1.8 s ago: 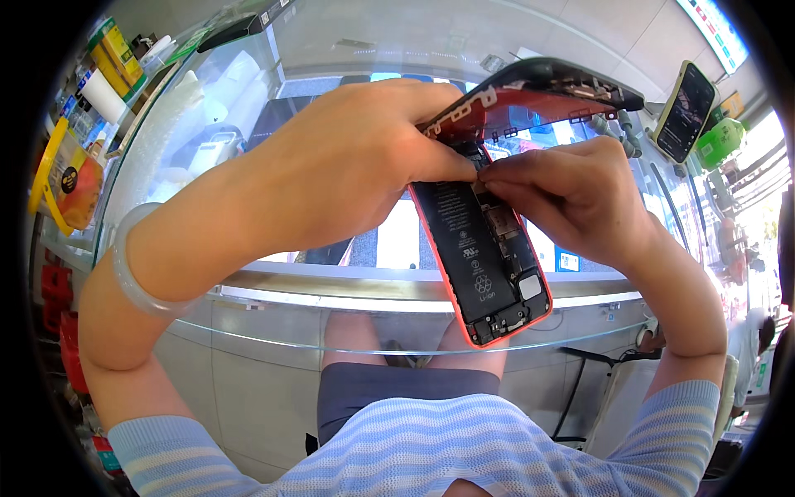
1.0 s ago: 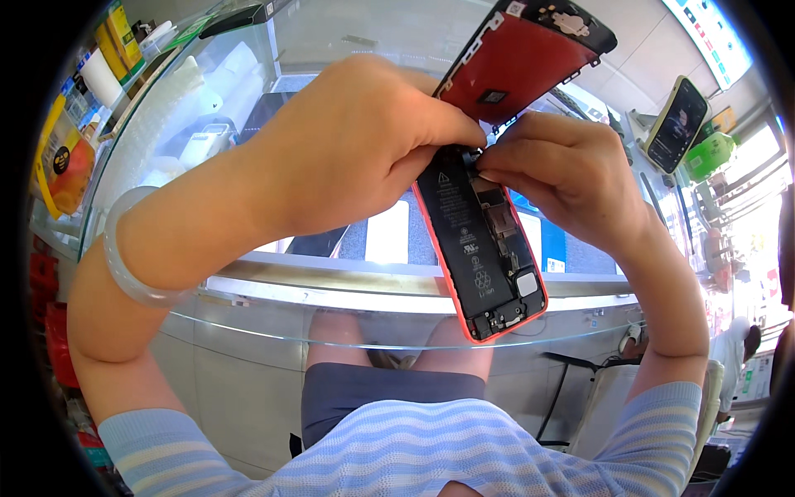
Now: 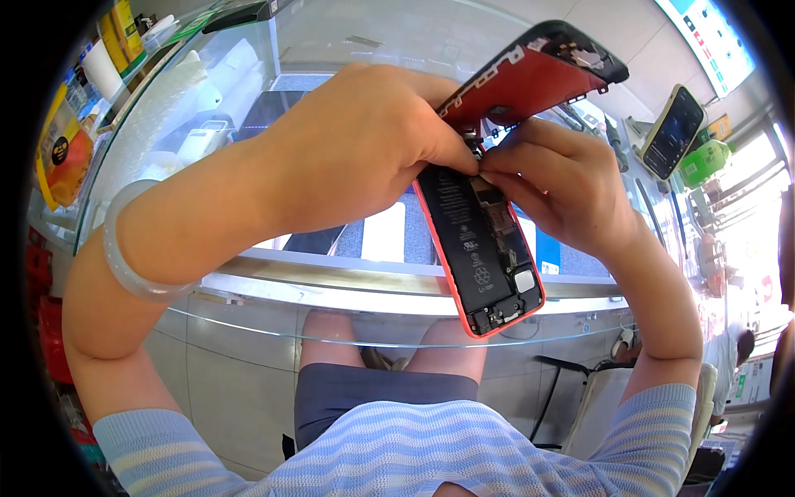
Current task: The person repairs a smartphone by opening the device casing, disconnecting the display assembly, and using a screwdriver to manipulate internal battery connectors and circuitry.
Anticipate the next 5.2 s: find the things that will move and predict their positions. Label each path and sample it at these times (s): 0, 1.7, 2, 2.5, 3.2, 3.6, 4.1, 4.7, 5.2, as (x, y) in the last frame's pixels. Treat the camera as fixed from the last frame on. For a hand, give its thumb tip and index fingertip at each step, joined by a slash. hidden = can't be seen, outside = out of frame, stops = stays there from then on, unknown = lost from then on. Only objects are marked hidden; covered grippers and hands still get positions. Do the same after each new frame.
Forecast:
coral-cased smartphone with hinged display: (477, 236) (475, 237) (467, 238) (469, 240) (465, 241) (465, 242) (484, 246) (485, 253) (477, 250)
left hand: (402, 155)/(470, 163) (413, 142)/(470, 144) (425, 140)/(466, 136) (404, 146)/(464, 150) (408, 144)/(466, 145) (408, 149)/(466, 143) (396, 172)/(463, 172) (348, 239)/(360, 219) (358, 243)/(364, 215)
right hand: (501, 178)/(498, 167) (514, 209)/(494, 188) (508, 205)/(486, 182) (541, 266)/(519, 264) (533, 278)/(516, 271) (569, 201)/(546, 184) (605, 123)/(589, 68) (569, 268)/(547, 240) (542, 310)/(513, 279)

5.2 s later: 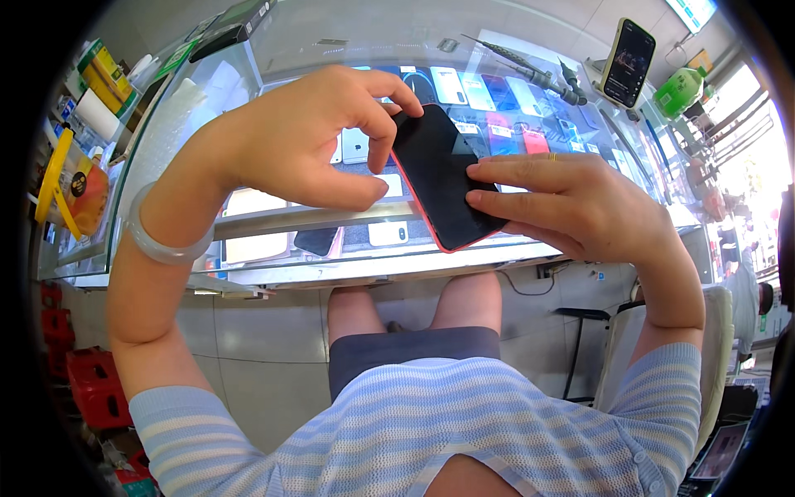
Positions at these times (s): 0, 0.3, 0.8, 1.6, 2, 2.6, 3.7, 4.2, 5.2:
coral-cased smartphone with hinged display: (445, 178) (447, 177) (485, 217) (466, 330) (472, 342) (486, 354) (472, 330) (466, 339) (497, 324)
left hand: (353, 189)/(355, 170) (374, 188)/(367, 162) (387, 215)/(446, 120) (481, 382)/(455, 256) (477, 382)/(453, 298) (488, 364)/(484, 343) (507, 356)/(503, 316) (510, 356)/(508, 326) (494, 345)/(495, 312)
right hand: (516, 223)/(481, 197) (461, 262)/(474, 203) (505, 277)/(527, 253) (479, 372)/(495, 365) (499, 358)/(515, 329) (507, 358)/(524, 340) (488, 347)/(502, 330) (483, 347)/(495, 332) (506, 336)/(515, 309)

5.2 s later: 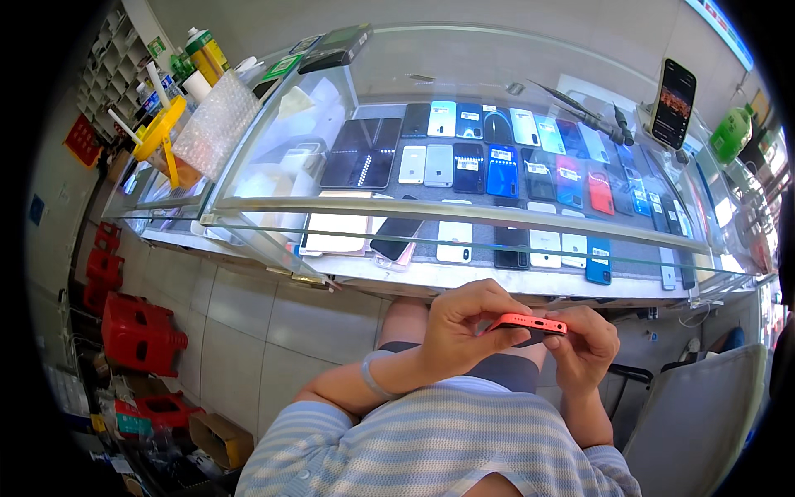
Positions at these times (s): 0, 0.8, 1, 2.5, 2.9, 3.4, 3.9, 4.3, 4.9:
coral-cased smartphone with hinged display: (528, 327) (545, 315) (552, 305) (562, 207) (564, 216) (548, 214) (542, 223) stops
left hand: (522, 344)/(526, 312) (528, 362)/(537, 274) (515, 340)/(546, 266) (527, 224)/(531, 186) (525, 228)/(533, 189) (512, 232)/(528, 184) (498, 237)/(529, 187) stops
right hand: (535, 341)/(547, 318) (588, 314)/(586, 296) (600, 305)/(602, 273) (587, 257)/(599, 197) (585, 267)/(598, 207) (582, 261)/(580, 196) (574, 280)/(578, 216) (580, 270)/(570, 203) (585, 277)/(566, 210)

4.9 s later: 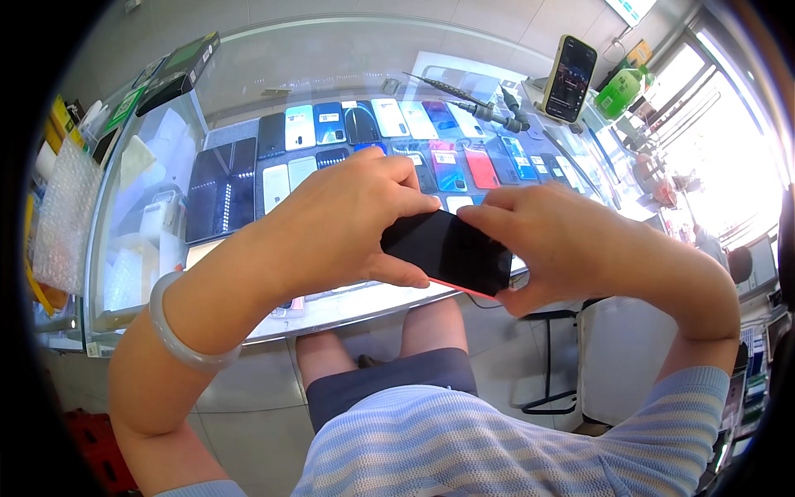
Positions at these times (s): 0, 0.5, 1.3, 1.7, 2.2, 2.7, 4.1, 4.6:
coral-cased smartphone with hinged display: (447, 251) (442, 251) (434, 207) (421, 222) (413, 215) (416, 215) (418, 210) (412, 207)
long gray precision screwdriver: (472, 107) (472, 107) (472, 107) (472, 107) (472, 107) (455, 96) hidden hidden
left hand: (403, 280)/(429, 210) (407, 281)/(429, 214) (394, 238)/(412, 170) (389, 200)/(399, 160) (364, 152)/(371, 152) (366, 151)/(372, 136) (216, 129)/(220, 110) (341, 160)/(355, 96)
right hand: (514, 295)/(476, 226) (507, 299)/(479, 231) (469, 249)/(448, 184) (459, 198)/(466, 151) (460, 111)/(441, 48) (473, 109)/(463, 102) (427, 108)/(414, 99) (419, 104)/(412, 87)

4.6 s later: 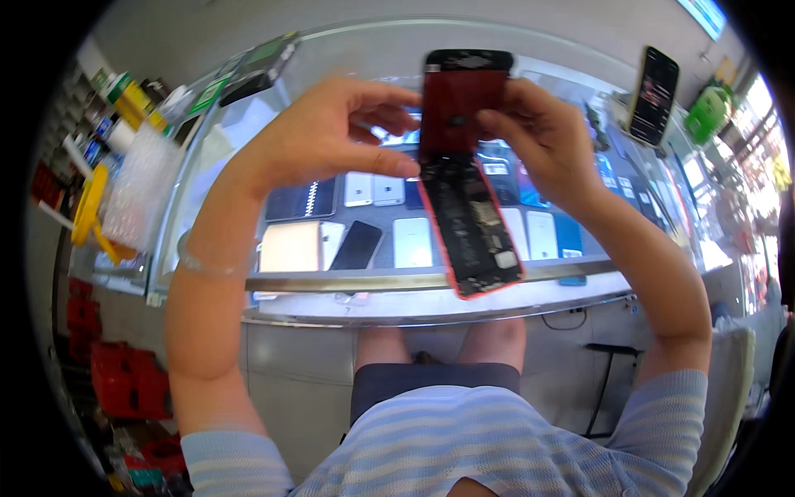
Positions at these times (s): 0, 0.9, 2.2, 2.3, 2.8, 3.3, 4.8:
left hand: (401, 171)/(420, 106) (425, 161)/(422, 158) (286, 131)/(289, 110) (287, 129)/(290, 112) (284, 129)/(293, 109) (284, 127)/(287, 115) (283, 117)/(286, 113)
right hand: (483, 118)/(476, 99) (557, 130)/(556, 117) (515, 116)/(502, 41) (514, 117)/(501, 40) (505, 124)/(501, 33) (506, 121)/(498, 32) (498, 215)/(512, 45)

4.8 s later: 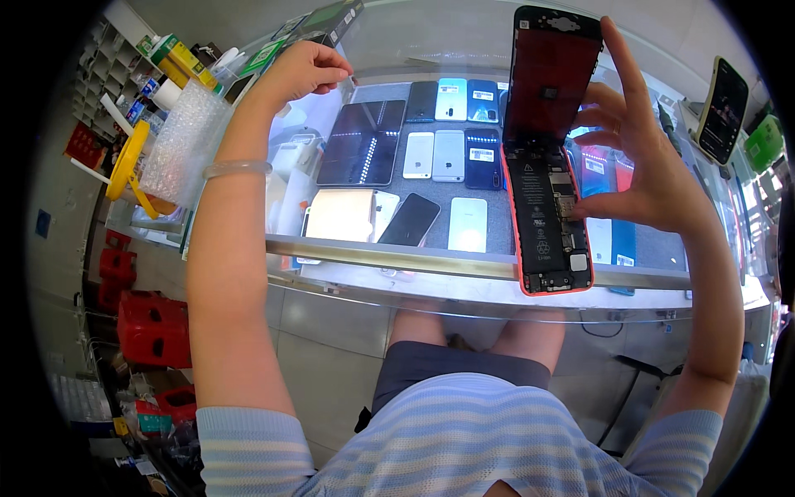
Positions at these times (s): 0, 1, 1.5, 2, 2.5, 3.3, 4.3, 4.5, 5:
coral-cased smartphone with hinged display: (547, 215) (545, 215) (548, 217) (543, 215) (543, 217) (549, 211) (557, 208) (559, 203) (550, 202)
small metal connector bracket: (353, 80) (361, 81) (352, 152) (345, 273) (337, 280) (556, 248) (546, 240) (548, 243) (553, 250)
left hand: (347, 77)/(350, 74) (355, 94)/(362, 79) (368, 281)/(349, 201) (338, 294)/(348, 282) (329, 290)/(333, 287) (525, 263)/(548, 258) (511, 307)/(538, 251) (509, 317)/(540, 259) (499, 327)/(537, 263)
right hand: (571, 207)/(602, 31) (574, 209)/(598, 33) (573, 198)/(587, 22) (560, 178)/(578, 21) (562, 185)/(575, 23) (566, 186)/(583, 22) (579, 186)/(585, 35) (584, 196)/(601, 28) (577, 191)/(598, 9)

